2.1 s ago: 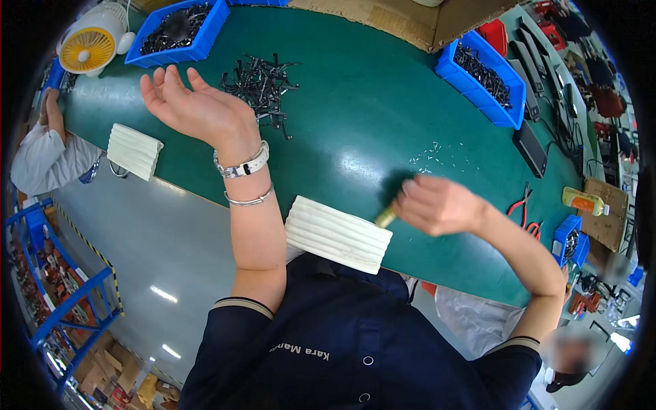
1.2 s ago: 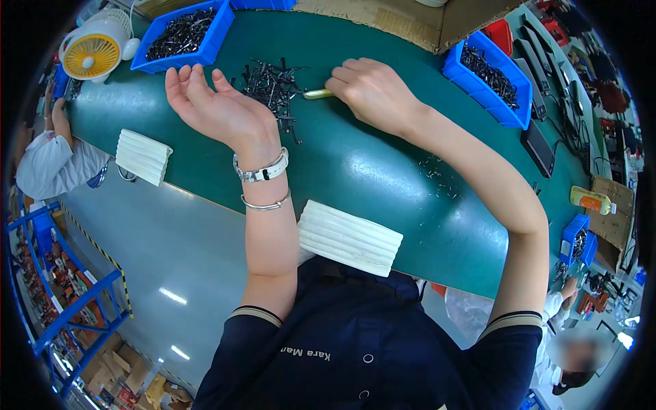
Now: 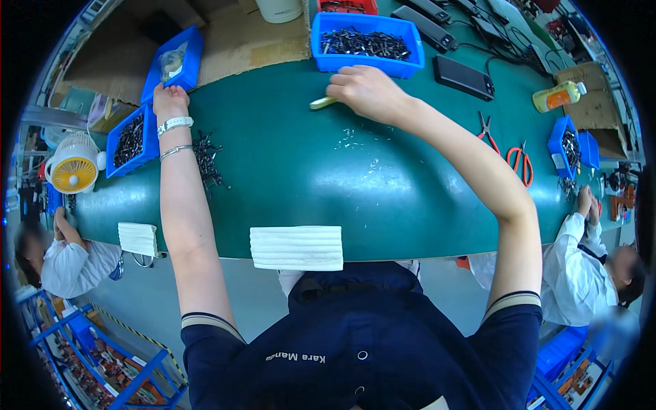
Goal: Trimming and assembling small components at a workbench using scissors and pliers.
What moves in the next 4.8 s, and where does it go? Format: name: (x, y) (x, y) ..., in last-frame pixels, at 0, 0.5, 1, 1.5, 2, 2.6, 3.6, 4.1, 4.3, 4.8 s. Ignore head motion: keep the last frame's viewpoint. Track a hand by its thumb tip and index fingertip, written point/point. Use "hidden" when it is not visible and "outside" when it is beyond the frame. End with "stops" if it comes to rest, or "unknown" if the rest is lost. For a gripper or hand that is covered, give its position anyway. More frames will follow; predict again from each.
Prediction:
yellow utility knife: (327, 101) (377, 178) (258, 154) (372, 210) (377, 86) (407, 124) (444, 141) (461, 173) (459, 177) (396, 189)
blue bin with scraps: (173, 64) (170, 147) (234, 324) (309, 285) (341, 279) (364, 277) stops
left hand: (158, 85)/(163, 88) (135, 219)/(138, 198) (236, 363)/(229, 350) (275, 300)/(273, 281) (292, 273)/(300, 257) (311, 266)/(318, 253) stops
right hand: (345, 98)/(343, 97) (386, 168)/(391, 165) (268, 144)/(268, 143) (385, 197)/(387, 193) (387, 86)/(384, 81) (417, 129)/(415, 121) (447, 151)/(453, 151) (458, 185)/(466, 187) (461, 186)/(468, 189) (407, 196)/(416, 196)

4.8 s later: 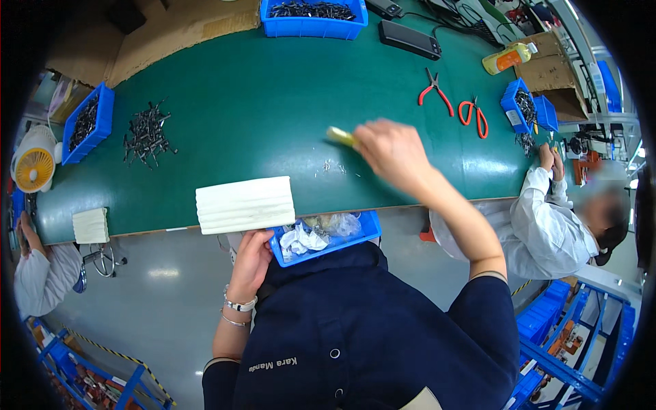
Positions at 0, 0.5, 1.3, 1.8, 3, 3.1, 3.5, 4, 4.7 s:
yellow utility knife: (346, 138) (326, 176) (342, 166) (385, 108) (392, 81) (382, 63) (328, 231) (295, 254) (264, 210)
blue bin with scraps: (324, 235) (328, 235) (336, 235) (339, 238) (341, 238) (342, 238) (315, 244) (279, 246) (192, 281)
left hand: (268, 229)/(272, 218) (273, 229)/(278, 219) (280, 230)/(286, 218) (283, 232)/(289, 223) (286, 234)/(292, 225) (285, 234)/(291, 225) (278, 233)/(283, 224) (247, 245)/(249, 241) (160, 338)/(150, 309)
right hand: (359, 145)/(368, 143) (348, 170)/(350, 166) (354, 171)/(358, 166) (394, 118)/(397, 116) (394, 87)/(398, 87) (381, 68)/(384, 67) (349, 217)/(350, 214) (317, 254)/(318, 249) (275, 211)/(274, 227)

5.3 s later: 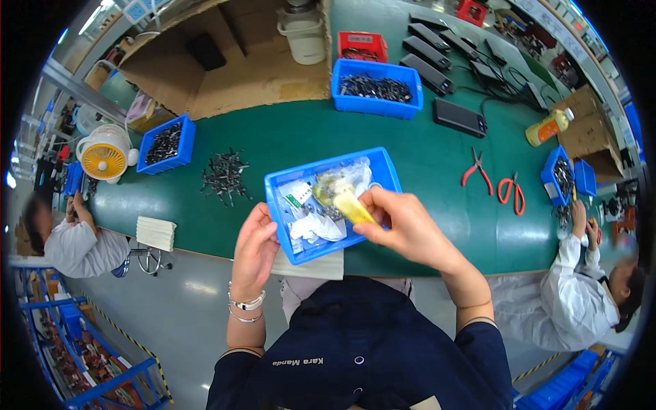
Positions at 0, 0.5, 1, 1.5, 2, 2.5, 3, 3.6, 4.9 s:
yellow utility knife: (356, 210) (336, 170) (327, 170) (359, 165) (387, 202) (408, 208) (401, 175) (382, 133) (382, 133)
blue bin with scraps: (332, 203) (321, 195) (317, 198) (284, 153) (213, 84) stops
pile of small black components: (226, 175) (226, 175) (226, 175) (226, 175) (226, 175) (226, 175) (309, 185) (355, 202) (379, 204)
red-handled pliers: (477, 169) (477, 169) (477, 169) (477, 169) (477, 169) (477, 169) (477, 169) (474, 164) (398, 166)
left hand: (273, 221)/(276, 214) (276, 211)/(277, 209) (272, 215)/(274, 212) (228, 178)/(233, 173) (201, 101)/(202, 105) (214, 149)/(208, 137) (308, 167)/(309, 156) (343, 217)/(340, 174) (367, 151)/(372, 151)
right hand: (358, 225)/(365, 213) (331, 176)/(320, 158) (320, 182)/(310, 168) (355, 177)/(358, 162) (385, 208)/(388, 198) (409, 214)/(411, 205) (407, 185)/(406, 170) (457, 174)/(484, 163) (406, 159)/(388, 169)

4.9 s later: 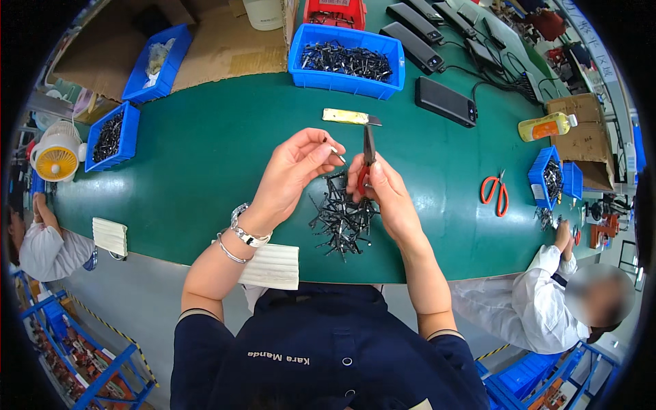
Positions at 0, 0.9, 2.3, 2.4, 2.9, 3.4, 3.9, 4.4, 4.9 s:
red-handled pliers: (367, 166) (344, 176) (340, 187) (338, 187) (360, 172) (346, 174) stops
small black component with metal strip: (335, 152) (325, 141) (332, 144) (328, 145) (338, 160) (323, 145) (325, 148) stops
left hand: (328, 145)/(336, 143) (325, 145)/(325, 144) (327, 149)/(328, 150) (326, 146)/(328, 146) (338, 163)/(346, 158) (326, 147)/(325, 138) (327, 150)/(325, 142) (323, 151)/(319, 142) (320, 152)/(315, 144)
right hand: (379, 156)/(355, 166) (348, 178)/(344, 199) (345, 179)/(336, 213) (342, 179)/(332, 210) (345, 180)/(340, 191) (348, 176)/(342, 194) (347, 176)/(345, 194) (345, 174)/(342, 194) (341, 178)/(343, 194)

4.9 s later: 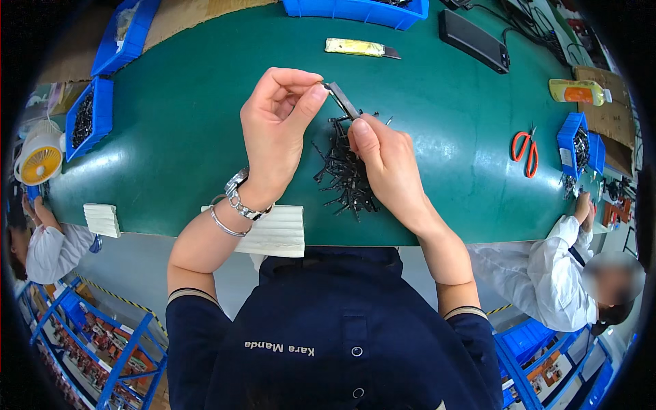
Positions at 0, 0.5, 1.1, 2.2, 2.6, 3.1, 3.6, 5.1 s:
red-handled pliers: (355, 117) (381, 114) (378, 115) (414, 67) (387, 111) (359, 120) (352, 131) (349, 129)
small black component with metal strip: (327, 87) (338, 91) (342, 95) hidden hidden hidden hidden hidden
small black component with metal strip: hidden hidden hidden hidden (355, 118) (332, 94) (325, 87) (334, 83)
left hand: (323, 89)/(316, 79) (338, 96)/(339, 84) (341, 98)/(347, 87) (343, 139)/(344, 129) (350, 123)/(348, 112) (326, 87)/(325, 78) (320, 86)/(318, 78) (334, 93)/(334, 86)
right hand: (353, 122)/(355, 140) (351, 129)/(357, 134) (352, 133)/(360, 134) (392, 67)/(382, 71) (364, 119)/(371, 119) (367, 117)/(346, 145) (360, 123)/(345, 163) (352, 126)/(349, 165)

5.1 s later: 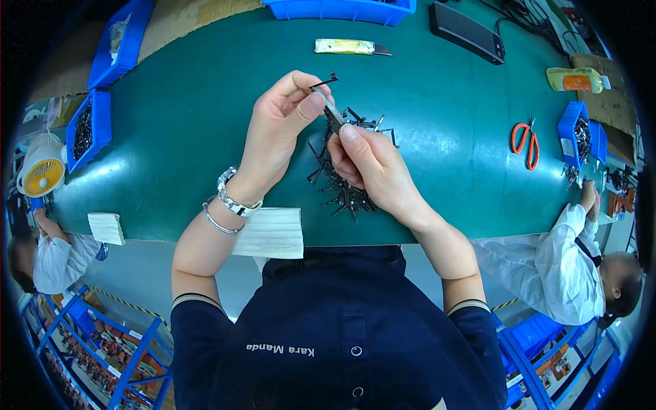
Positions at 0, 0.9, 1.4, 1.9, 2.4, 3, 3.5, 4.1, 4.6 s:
red-handled pliers: (340, 129) (359, 119) (352, 114) (350, 117) (349, 117) (348, 119) (348, 117) (346, 118) (364, 119)
small black component with metal strip: (322, 84) (334, 116) (313, 88) stops
left hand: (321, 94)/(322, 87) (320, 96)/(326, 91) (319, 93)/(321, 79) (317, 89)/(315, 76) (317, 93)/(315, 80) (316, 93)/(316, 80) (313, 94)/(309, 82) (311, 94)/(306, 82) (307, 90)/(305, 78)
right hand: (342, 125)/(342, 165) (338, 128)/(335, 144) (348, 122)/(349, 139) (345, 124)/(351, 138) (346, 123)/(355, 139) (346, 123)/(350, 148) (347, 122)/(350, 140) (344, 122)/(348, 148) (341, 125)/(347, 133)

